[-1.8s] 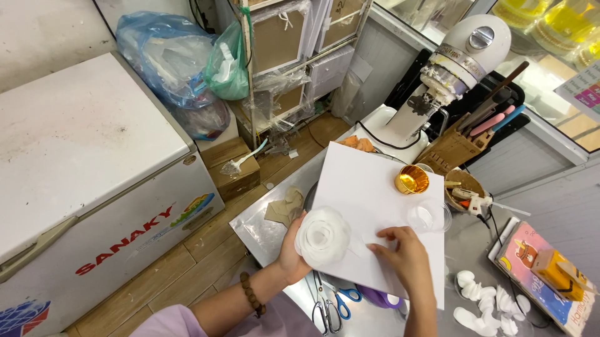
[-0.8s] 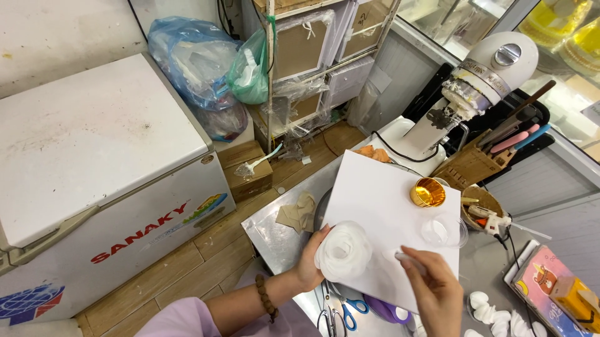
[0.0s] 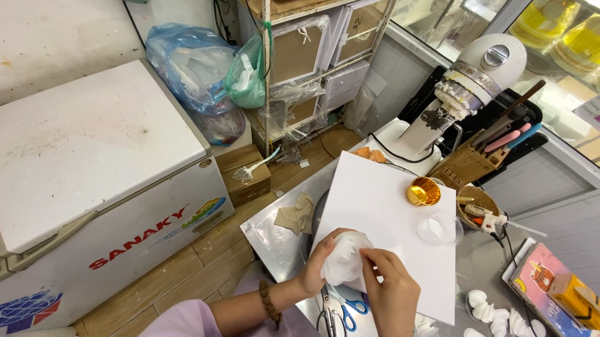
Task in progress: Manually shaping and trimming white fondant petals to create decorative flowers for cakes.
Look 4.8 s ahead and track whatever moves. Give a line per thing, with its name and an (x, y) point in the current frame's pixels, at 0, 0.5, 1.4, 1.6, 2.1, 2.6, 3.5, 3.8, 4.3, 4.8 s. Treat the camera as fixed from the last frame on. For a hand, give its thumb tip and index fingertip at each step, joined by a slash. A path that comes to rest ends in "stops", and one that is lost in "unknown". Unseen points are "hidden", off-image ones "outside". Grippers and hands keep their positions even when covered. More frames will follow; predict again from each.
large white fondant rose: (345, 258) (341, 248) (333, 240) (333, 242) (343, 248) (346, 252) (353, 260) (355, 257) (354, 262) (352, 264)
thin white petal: hidden hidden hidden (385, 247) (384, 270) (376, 275) (369, 256) (377, 257) (364, 255) (363, 259)
left hand: (330, 235)/(358, 235) (323, 232)/(356, 225) (311, 218)/(337, 219) (311, 219)/(338, 221) (319, 223)/(348, 228) (321, 232)/(350, 234) (333, 252)/(358, 234) (331, 249)/(355, 230) (336, 258)/(360, 238) (334, 261)/(361, 242)
right hand: (365, 260)/(366, 250) (378, 263)/(384, 255) (382, 254)/(395, 242) (383, 253)/(397, 245) (394, 273)/(390, 264) (389, 280)/(387, 273) (374, 267)/(376, 254) (387, 270)/(393, 258) (369, 264)/(371, 256) (369, 266)/(372, 258)

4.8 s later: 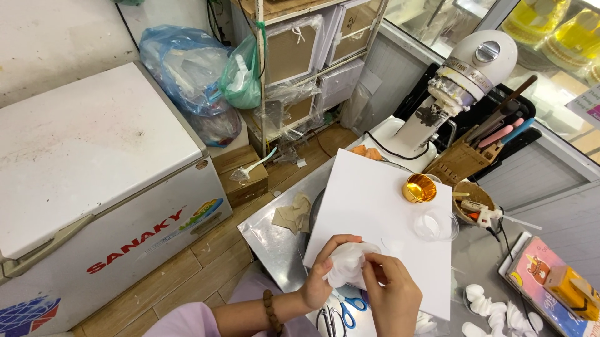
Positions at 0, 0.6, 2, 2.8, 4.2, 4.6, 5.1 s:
large white fondant rose: (350, 263) (345, 250) (347, 249) (355, 255) (354, 259) (349, 253) (343, 249)
thin white petal: hidden hidden (381, 259) (368, 252) (364, 254) hidden hidden
left hand: (331, 260)/(358, 240) (317, 235)/(350, 225) (323, 231)/(352, 232) (328, 229)/(362, 235) (329, 232)/(362, 239) (331, 232)/(359, 228) (322, 236)/(352, 224)
right hand: (366, 264)/(370, 256) (396, 265)/(399, 249) (391, 260)/(388, 248) (377, 259)/(376, 248) (371, 263)/(370, 250) (383, 261)/(397, 248) (384, 251)/(395, 238)

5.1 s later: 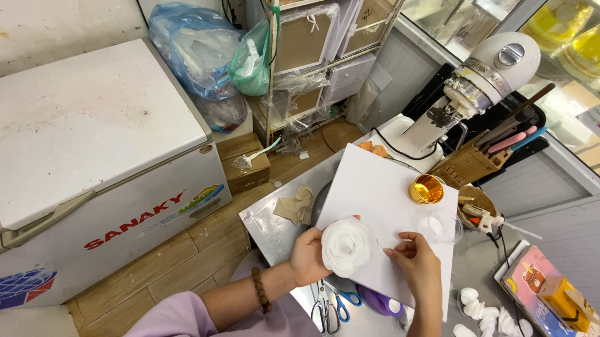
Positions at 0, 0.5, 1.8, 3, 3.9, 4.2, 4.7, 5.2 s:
large white fondant rose: (348, 246) (345, 251) (354, 259) (352, 262) (351, 262) (337, 242) (348, 250) (353, 248)
thin white petal: (391, 244) (388, 242) (382, 263) (361, 255) hidden hidden hidden hidden
thin white petal: hidden hidden hidden hidden hidden (395, 248) (403, 243) (402, 260)
left hand: (327, 232)/(358, 222) (323, 236)/(355, 222) (332, 236)/(365, 232) (330, 231)/(366, 240) (339, 229)/(369, 245) (317, 223)/(341, 224) (330, 231)/(355, 234) (328, 228)/(357, 228)
right hand: (387, 251)/(400, 239) (384, 246)/(397, 239) (388, 271)/(390, 257) (363, 261)/(367, 255) (391, 263)/(394, 247) (393, 258)/(411, 254) (400, 252)/(405, 236) (404, 268)/(411, 252)

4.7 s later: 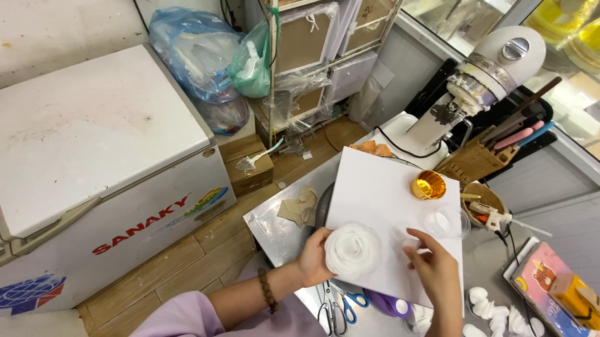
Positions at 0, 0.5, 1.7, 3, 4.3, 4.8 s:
thin white petal: (408, 242) (407, 259) (373, 254) (362, 255) hidden hidden
left hand: (333, 231)/(358, 234) (331, 228)/(361, 227) (323, 229)/(359, 223) (332, 245)/(354, 225) (324, 226)/(361, 216) (323, 232)/(366, 227)
right hand: (405, 250)/(410, 234) (410, 267)/(416, 251) (381, 261)/(386, 257) (371, 260)/(374, 256) (405, 255)/(416, 249) (396, 256)/(416, 246)

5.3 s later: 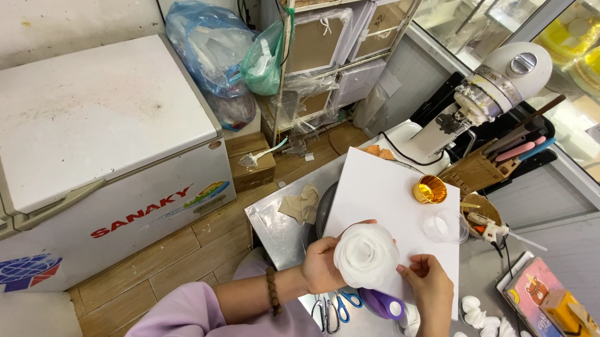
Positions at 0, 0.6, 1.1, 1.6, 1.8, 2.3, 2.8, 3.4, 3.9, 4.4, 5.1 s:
large white fondant rose: (366, 255) (358, 268) (357, 272) (372, 261) (372, 258) (374, 259) (377, 263) (375, 262) (377, 264) (377, 267) (383, 266)
thin white petal: hidden (401, 267) (401, 274) (395, 264) (405, 270) (390, 257) (383, 258) (380, 258) (386, 264) (387, 262) hidden
left hand: (345, 239)/(377, 227) (346, 238)/(369, 252) (348, 227)/(374, 256) (351, 224)/(380, 249) (348, 220)/(379, 250) (352, 225)/(386, 245) (357, 234)/(387, 244) (355, 232)/(386, 244) (354, 229)/(388, 246) (355, 230)/(392, 250) (360, 220)/(391, 246)
right hand: (398, 268)/(413, 264) (394, 269)/(407, 269) (418, 280)/(411, 273) (397, 271)/(400, 267) (413, 274)/(415, 268) (397, 265)/(399, 258) (389, 262)/(391, 257) (386, 262)/(388, 257) (388, 273)/(395, 267) (390, 271)/(396, 263) (416, 281)/(416, 269)

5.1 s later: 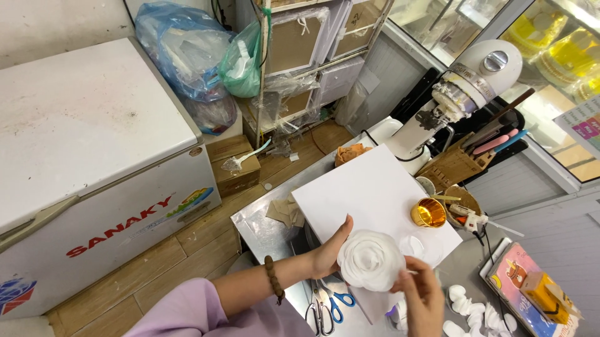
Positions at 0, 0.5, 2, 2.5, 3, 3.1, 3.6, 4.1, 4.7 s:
large white fondant rose: (370, 260) (399, 256) (461, 307) outside outside stops
left hand: (345, 216)/(377, 240) (398, 212)/(417, 232) outside unknown
right hand: (403, 273)/(402, 261) (399, 281)/(412, 260) (434, 321)/(449, 313) outside outside outside outside outside outside

